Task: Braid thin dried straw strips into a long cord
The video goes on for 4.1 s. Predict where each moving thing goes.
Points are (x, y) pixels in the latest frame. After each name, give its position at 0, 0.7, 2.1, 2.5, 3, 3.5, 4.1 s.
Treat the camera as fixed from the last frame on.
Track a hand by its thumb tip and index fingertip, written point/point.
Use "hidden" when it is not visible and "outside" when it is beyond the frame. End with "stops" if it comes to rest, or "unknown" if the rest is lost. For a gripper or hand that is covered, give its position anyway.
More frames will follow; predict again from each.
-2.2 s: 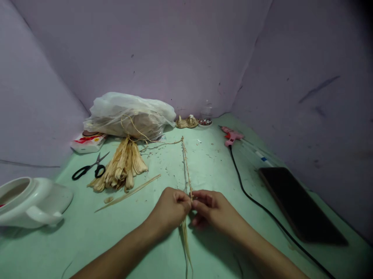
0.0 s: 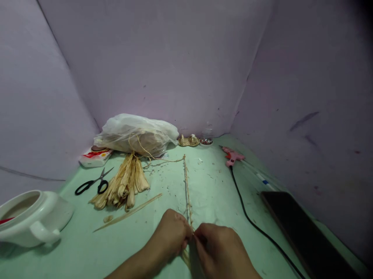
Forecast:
long dried straw strip: (129, 213) (129, 213) (129, 213) (129, 213) (129, 213) (158, 198) (183, 264)
left hand: (188, 234)/(190, 239) (190, 239)/(190, 241) outside/(194, 265) (189, 231)/(193, 224) (167, 220)/(163, 228) (157, 201)/(158, 205) (190, 229)/(186, 233)
right hand: (197, 236)/(196, 250) (205, 274)/(204, 278) (190, 232)/(192, 235) (188, 225)/(193, 234) (189, 226)/(194, 235) (188, 225)/(195, 236) (189, 227)/(194, 233)

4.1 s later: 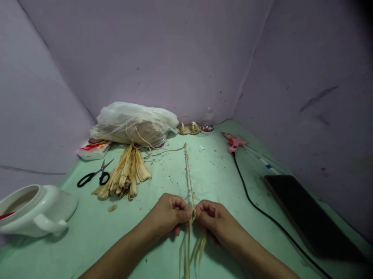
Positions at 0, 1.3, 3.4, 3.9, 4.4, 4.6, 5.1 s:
long dried straw strip: (188, 246) (177, 255) (176, 257) (165, 253) (179, 265) (193, 240) (197, 265)
thin straw sliver: hidden hidden hidden (151, 252) (176, 271) (144, 225) (142, 195)

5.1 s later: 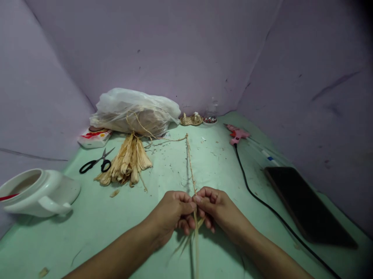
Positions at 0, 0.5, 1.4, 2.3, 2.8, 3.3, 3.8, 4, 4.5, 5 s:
long dried straw strip: (196, 244) (199, 244) (203, 241) (202, 240) (202, 241) (203, 241) (200, 242) (196, 243) (195, 246) (184, 250)
left hand: (201, 207)/(196, 211) (194, 208)/(192, 211) (194, 205)/(190, 206) (195, 204)/(193, 209) (198, 204)/(193, 208) (197, 202)/(194, 209) (193, 202)/(195, 209) (193, 202)/(194, 203) (192, 205)/(193, 202) (189, 202)/(192, 201)
right hand: (192, 196)/(197, 203) (191, 198)/(193, 204) (192, 201)/(197, 207) (194, 202)/(199, 205) (194, 205)/(198, 207) (195, 205)/(199, 206) stops

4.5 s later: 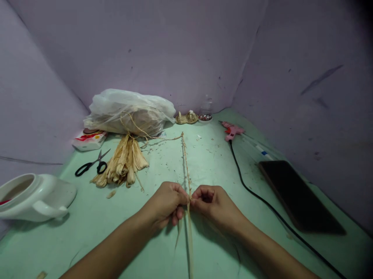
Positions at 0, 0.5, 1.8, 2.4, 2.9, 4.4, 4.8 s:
long dried straw strip: (191, 242) (179, 246) (172, 239) (170, 239) (175, 238) hidden hidden
left hand: (187, 202)/(188, 199) (184, 200)/(187, 199) (187, 200)/(188, 197) (186, 203)/(188, 199) (187, 205)/(186, 195) (189, 203)/(194, 208) (190, 202)/(191, 205)
right hand: (193, 203)/(193, 205) (193, 203)/(194, 204) (190, 202)/(192, 204) (190, 203)/(193, 206) (190, 202)/(191, 204) (199, 206)/(199, 208) (205, 214)/(191, 216)

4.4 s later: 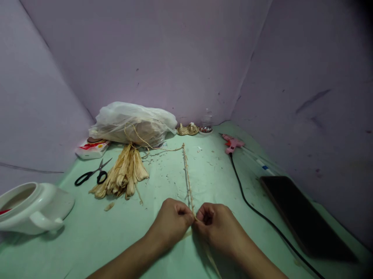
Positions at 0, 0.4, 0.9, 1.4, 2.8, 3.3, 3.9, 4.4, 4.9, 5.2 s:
braided straw cord: (189, 188) (188, 189) (189, 192) (186, 197) (190, 194) (188, 195) (190, 189) (190, 190) stops
left hand: (189, 219)/(195, 225) (190, 218)/(192, 222) (190, 222)/(192, 223) (189, 224)/(191, 224) (194, 236)/(187, 201) (194, 224)/(196, 230) (190, 222)/(193, 229) (192, 224)/(194, 227) (193, 223)/(192, 224) (190, 224)/(192, 230)
right hand: (199, 223)/(200, 226) (205, 232)/(191, 234) (216, 250)/(205, 252) (221, 239)/(214, 219) (191, 216)/(196, 220) (189, 219)/(195, 221) (201, 225)/(200, 230) (200, 231)/(195, 242) unknown

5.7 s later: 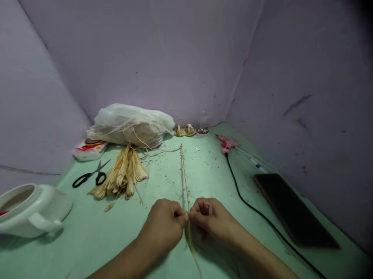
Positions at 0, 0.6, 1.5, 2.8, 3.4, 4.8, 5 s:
left hand: (184, 219)/(185, 228) (187, 219)/(187, 230) (185, 222)/(187, 225) (188, 224)/(188, 228) (185, 234)/(183, 246) (185, 225)/(185, 230) (186, 227)/(187, 231)
right hand: (189, 215)/(193, 219) (189, 215)/(192, 217) (196, 220)/(193, 225) (191, 219)/(189, 220) (192, 223)/(192, 223) (197, 228)/(197, 234) (197, 242)/(195, 253)

